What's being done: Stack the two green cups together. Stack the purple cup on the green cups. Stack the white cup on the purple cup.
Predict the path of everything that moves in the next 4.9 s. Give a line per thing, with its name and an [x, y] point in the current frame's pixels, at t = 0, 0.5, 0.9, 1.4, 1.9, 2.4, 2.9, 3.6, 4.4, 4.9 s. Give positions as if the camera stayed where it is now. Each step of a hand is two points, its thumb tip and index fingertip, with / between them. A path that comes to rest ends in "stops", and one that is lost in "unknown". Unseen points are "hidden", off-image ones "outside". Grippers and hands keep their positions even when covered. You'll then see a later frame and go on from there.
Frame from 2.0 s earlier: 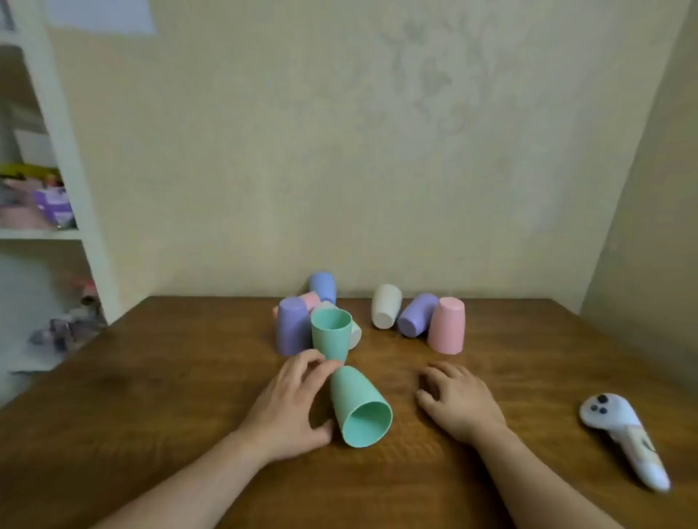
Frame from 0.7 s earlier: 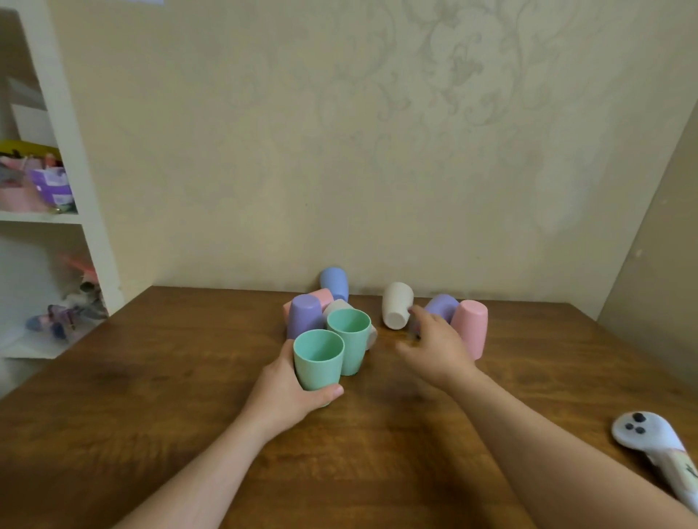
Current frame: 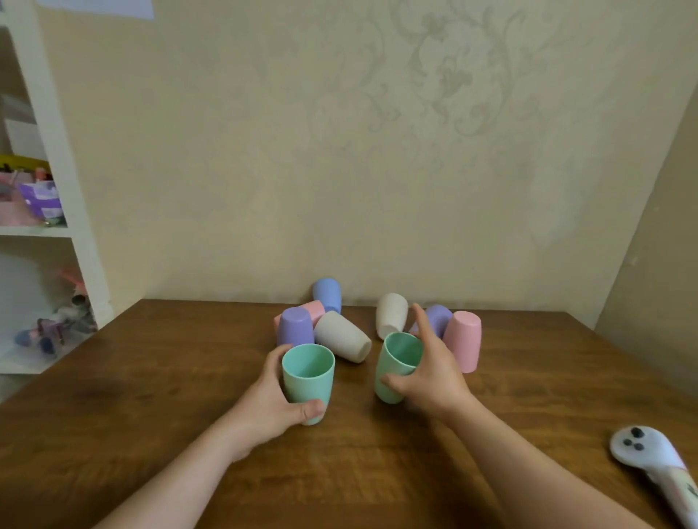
green plastic cup: [309, 381] [352, 373] [355, 397] [374, 383] [378, 375] [379, 375] [378, 374] [381, 377] [313, 373] [315, 373]
green plastic cup: [398, 365] [406, 316] [355, 344] [381, 340] [382, 339] [383, 338] [382, 337] [383, 344] [311, 336] [313, 336]
purple plastic cup: [296, 328] [296, 328] [296, 328] [296, 328] [297, 347] [302, 341] [305, 325] [385, 310] [309, 302] [311, 302]
white plastic cup: [342, 337] [342, 337] [342, 337] [342, 337] [342, 337] [342, 337] [342, 337] [348, 327] [352, 320] [382, 368]
left hand: [334, 408]/[301, 343] [377, 381]/[355, 343] [378, 377]/[373, 341] [310, 386]/[323, 380] [258, 360]/[287, 345] [317, 366]/[290, 330] [323, 332]/[297, 311] [395, 348]/[360, 277] [335, 358]/[319, 329] [337, 357]/[316, 327]
right hand: [385, 374]/[415, 302] [385, 310]/[418, 289] [335, 366]/[354, 319] [357, 369]/[380, 332] [359, 384]/[384, 347] [358, 382]/[383, 348] [358, 381]/[383, 346] [358, 384]/[381, 349] [347, 331]/[374, 302] [378, 376]/[397, 329]

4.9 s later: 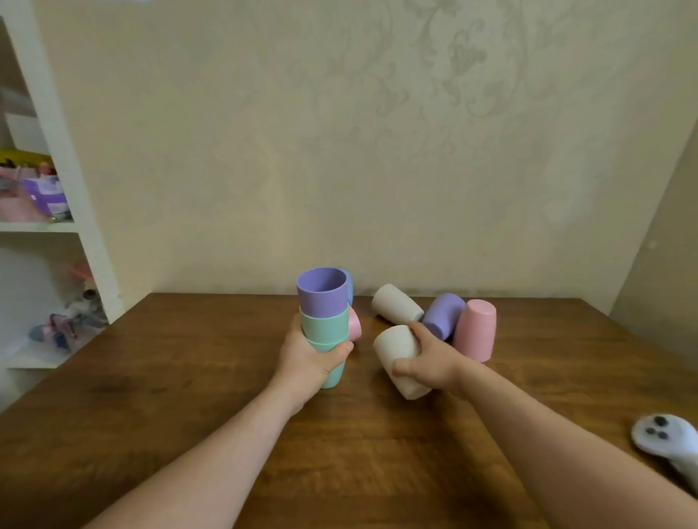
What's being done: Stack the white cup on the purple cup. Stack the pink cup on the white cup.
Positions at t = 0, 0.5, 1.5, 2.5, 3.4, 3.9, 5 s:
green plastic cup: [328, 365] [353, 371] [365, 374] [391, 366] [391, 366] [392, 367] [350, 363]
green plastic cup: [325, 328] [350, 333] [359, 338] [395, 327] [395, 328] [395, 328] [346, 327]
purple plastic cup: [323, 293] [348, 305] [367, 304] [399, 300] [399, 302] [402, 303] [335, 296]
white plastic cup: [401, 361] [362, 248] [374, 271] [412, 265] [419, 272] [427, 276] [332, 267]
pink plastic cup: [353, 325] [353, 325] [353, 325] [359, 337] [432, 211] [444, 233] [329, 231]
white plastic cup: [397, 305] [397, 305] [397, 305] [397, 305] [397, 305] [397, 305] [374, 335]
left hand: [350, 348]/[327, 319] [382, 349]/[352, 313] [388, 355]/[375, 326] [352, 361]/[330, 330] [421, 243]/[380, 178] [426, 266]/[389, 203] [354, 310]/[332, 282]
right hand: [392, 367]/[410, 319] [345, 267]/[383, 212] [344, 316]/[391, 249] [371, 342]/[393, 315] [370, 343]/[391, 317] [371, 341]/[391, 314] [380, 360]/[356, 311]

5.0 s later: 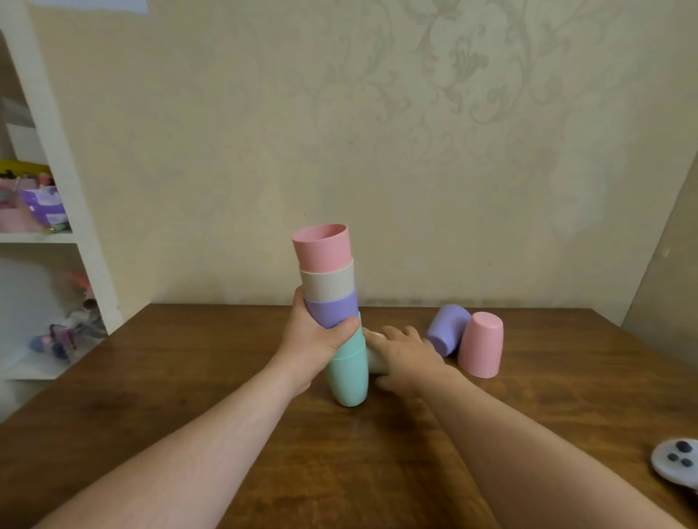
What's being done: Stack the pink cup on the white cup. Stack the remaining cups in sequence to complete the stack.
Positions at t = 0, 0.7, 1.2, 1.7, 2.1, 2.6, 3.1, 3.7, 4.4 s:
green plastic cup: [349, 381] [368, 383] [371, 382] [387, 377] [396, 377] [398, 376] [399, 388] [405, 388] [404, 378]
green plastic cup: [346, 342] [376, 347] [381, 347] [398, 346] [404, 348] [406, 346] [405, 351] [405, 351] [407, 342]
purple plastic cup: [334, 311] [370, 315] [371, 314] [386, 312] [396, 311] [397, 310] [401, 315] [410, 325] [414, 317]
white plastic cup: [328, 284] [372, 289] [372, 288] [387, 286] [397, 284] [398, 285] [401, 295] [419, 295] [421, 294]
pink plastic cup: [323, 249] [375, 254] [374, 254] [388, 256] [402, 254] [403, 255] [408, 264] [416, 260] [411, 256]
white plastic cup: [374, 352] [409, 162] [389, 209] [414, 212] [423, 212] [429, 212] [443, 215] [452, 212] [442, 215]
pink plastic cup: [481, 345] [481, 345] [481, 345] [481, 345] [481, 345] [504, 359] [500, 339] [459, 142] [436, 177]
left hand: [353, 324]/[331, 295] [397, 327]/[366, 283] [397, 323]/[369, 286] [414, 318]/[377, 281] [420, 323]/[389, 286] [421, 325]/[391, 287] [433, 321]/[384, 270] [443, 237]/[410, 227] [438, 264]/[395, 228]
right hand: [381, 376]/[357, 325] [397, 157]/[425, 146] [361, 234]/[395, 199] [378, 241]/[414, 194] [465, 324]/[473, 285] [472, 366]/[502, 339] [456, 332]/[471, 325] [415, 150]/[452, 114] [471, 224]/[479, 217]

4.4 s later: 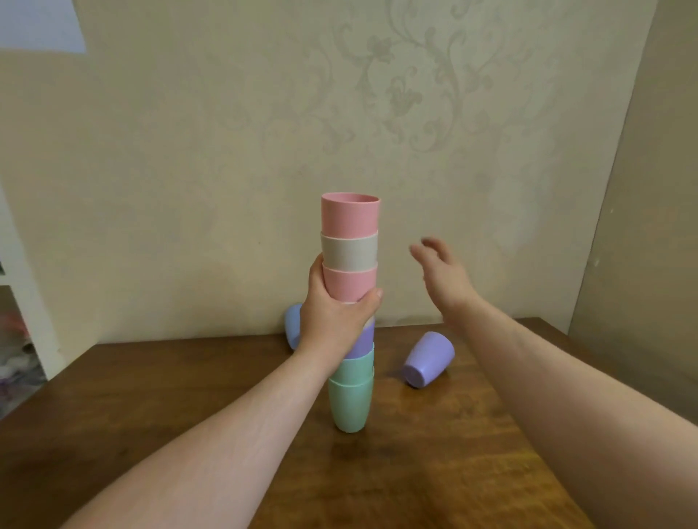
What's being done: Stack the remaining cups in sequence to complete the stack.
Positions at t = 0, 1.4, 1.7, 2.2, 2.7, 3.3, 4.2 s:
green plastic cup: [351, 406] [348, 408] [349, 408] [349, 408] [349, 408] [354, 410] [358, 384]
green plastic cup: [353, 369] [351, 371] [351, 371] [352, 371] [351, 370] [348, 374] [360, 348]
purple plastic cup: [360, 342] [359, 345] [360, 345] [360, 344] [360, 344] [350, 340] [360, 324]
white plastic cup: [365, 320] [368, 322] [366, 323] [367, 323] [367, 323] [351, 318] [360, 300]
pink plastic cup: [350, 285] [349, 288] [349, 287] [352, 287] [351, 287] [352, 289] [360, 274]
pink plastic cup: [350, 216] [342, 209] [331, 215] [342, 214] [334, 216] [347, 216] [364, 213]
purple plastic cup: [428, 359] [424, 118] [322, 151] [341, 156] [335, 160] [349, 178] [363, 181]
left hand: [379, 290]/[338, 256] [379, 297]/[347, 263] [379, 295]/[338, 257] [379, 293]/[341, 258] [376, 297]/[341, 262] [376, 397]/[356, 358] [329, 338]/[314, 311]
right hand: [408, 249]/[419, 241] [404, 129]/[452, 124] [323, 203]/[359, 143] [341, 201]/[367, 157] [332, 200]/[359, 163] [329, 348]/[346, 304] [338, 359]/[364, 317]

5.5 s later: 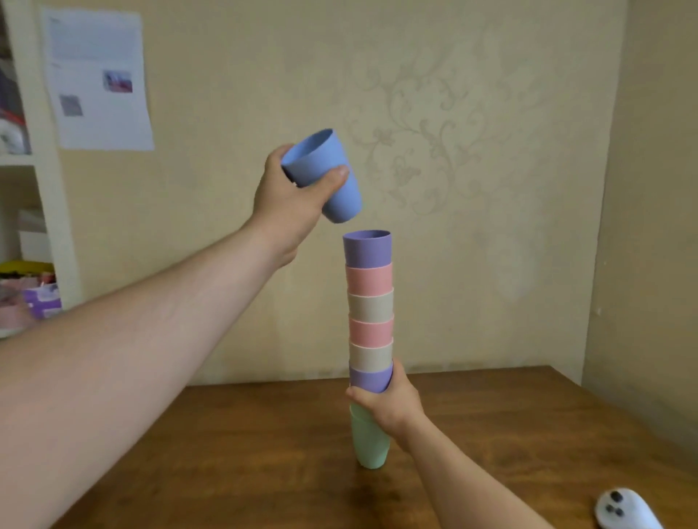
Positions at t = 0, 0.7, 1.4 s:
blue plastic cup: [324, 175] [366, 221] [369, 221]
left hand: [339, 172]/[299, 151] [387, 225]/[356, 212] [388, 269]/[350, 230]

